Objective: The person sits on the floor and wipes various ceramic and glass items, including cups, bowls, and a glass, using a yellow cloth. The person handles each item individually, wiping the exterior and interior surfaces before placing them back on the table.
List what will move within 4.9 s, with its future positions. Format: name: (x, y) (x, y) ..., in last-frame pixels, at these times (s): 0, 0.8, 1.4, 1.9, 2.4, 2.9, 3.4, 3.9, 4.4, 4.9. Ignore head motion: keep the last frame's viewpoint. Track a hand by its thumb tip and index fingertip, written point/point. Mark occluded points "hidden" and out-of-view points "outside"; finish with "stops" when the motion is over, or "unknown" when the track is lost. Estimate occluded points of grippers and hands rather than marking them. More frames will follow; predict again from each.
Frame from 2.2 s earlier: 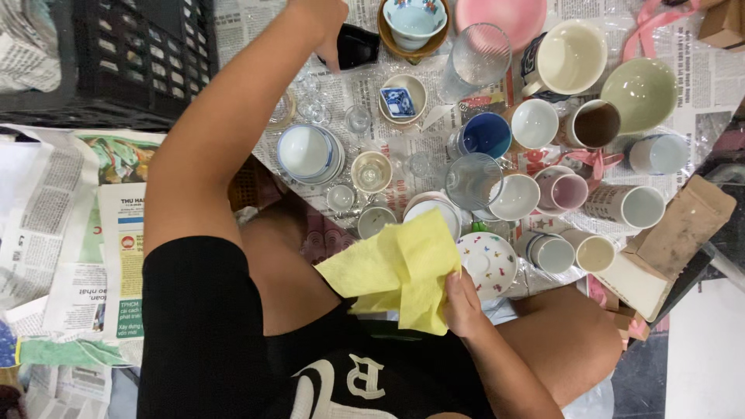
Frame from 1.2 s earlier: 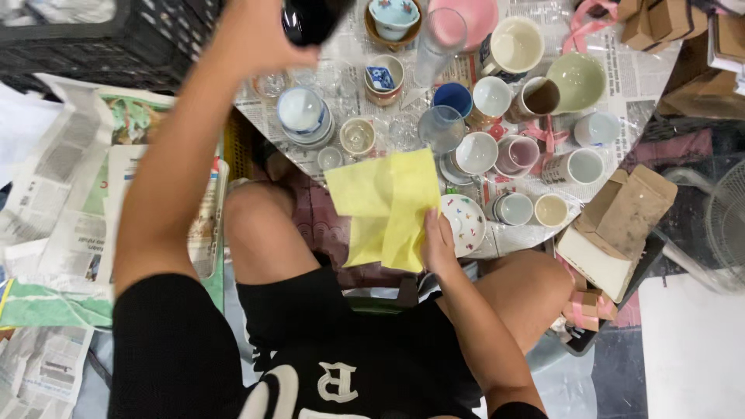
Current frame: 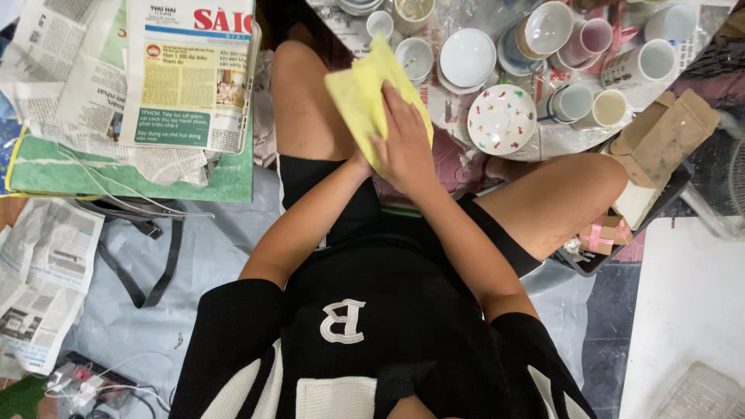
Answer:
yellow cloth: (372, 99) (372, 126) (376, 134) (395, 140) (412, 146) (423, 89) (370, 110) (359, 120) (339, 144) (334, 134)
left hand: (373, 107)/(392, 91) (377, 131)/(398, 109) (384, 124)/(404, 111) (406, 152)/(416, 132) (432, 157)/(422, 113) (427, 143)/(405, 133) (374, 123)/(379, 115) (358, 121)/(367, 117) (366, 144)/(363, 118) (345, 138)/(359, 122)
right hand: (379, 135)/(393, 91) (368, 165)/(389, 114) (371, 174)/(395, 120) (416, 139)/(417, 106) (424, 131)/(417, 126) (443, 112)/(448, 100) (405, 138)/(424, 100) (393, 154)/(400, 137) (380, 194)/(396, 149) (368, 162)/(373, 148)

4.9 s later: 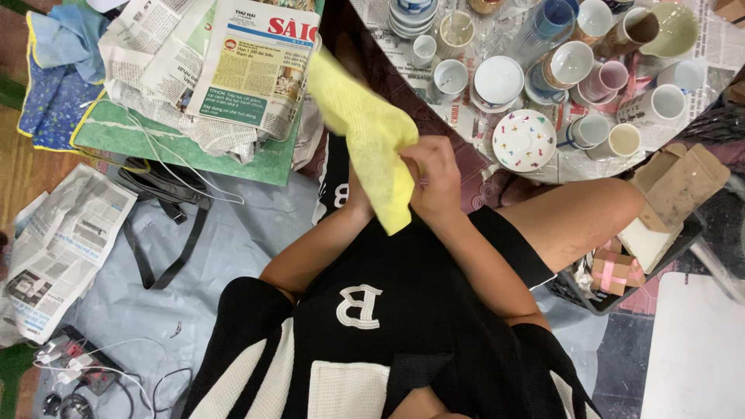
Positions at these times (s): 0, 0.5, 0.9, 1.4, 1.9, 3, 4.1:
yellow cloth: (370, 137) (374, 139) (421, 163) (414, 149) (413, 153) (363, 153) (364, 152)
left hand: (377, 146)/(390, 136) (387, 156)/(386, 139) (360, 207)/(351, 181) (389, 166)/(383, 148) (393, 167)/(383, 155) (386, 154)/(390, 134) (392, 163)/(394, 140)
right hand: (399, 160)/(406, 146) (423, 177)/(441, 139) (474, 151)/(473, 129) (435, 156)/(442, 132) (416, 166)/(437, 136) (429, 160)/(424, 131) (419, 190)/(432, 162)

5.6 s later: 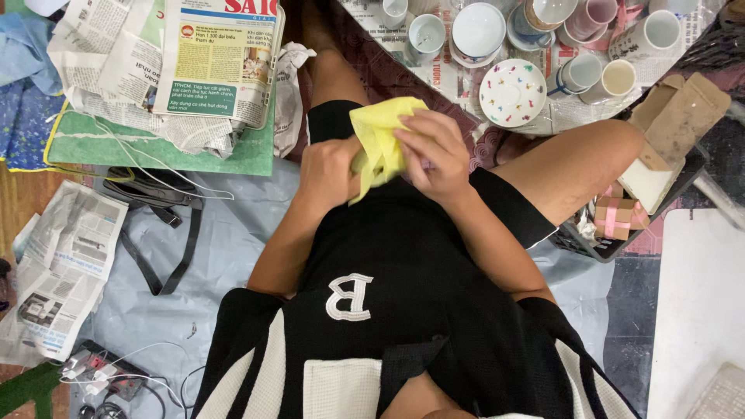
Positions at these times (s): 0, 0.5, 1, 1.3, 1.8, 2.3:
yellow cloth: (381, 137) (386, 155) (398, 141) (395, 136) (401, 121) (431, 133)
small glossy black dish: hidden hidden hidden hidden (405, 145) (394, 122)
left hand: (373, 162)/(364, 147) (378, 154)/(369, 141) (369, 144)/(356, 150) (377, 151)/(360, 157) (399, 171)/(383, 146) (394, 134)/(406, 133)
right hand: (402, 150)/(396, 127) (416, 170)/(400, 131) (417, 151)/(417, 131) (418, 143)/(421, 129) (416, 138)/(414, 137) (462, 133)/(457, 141)

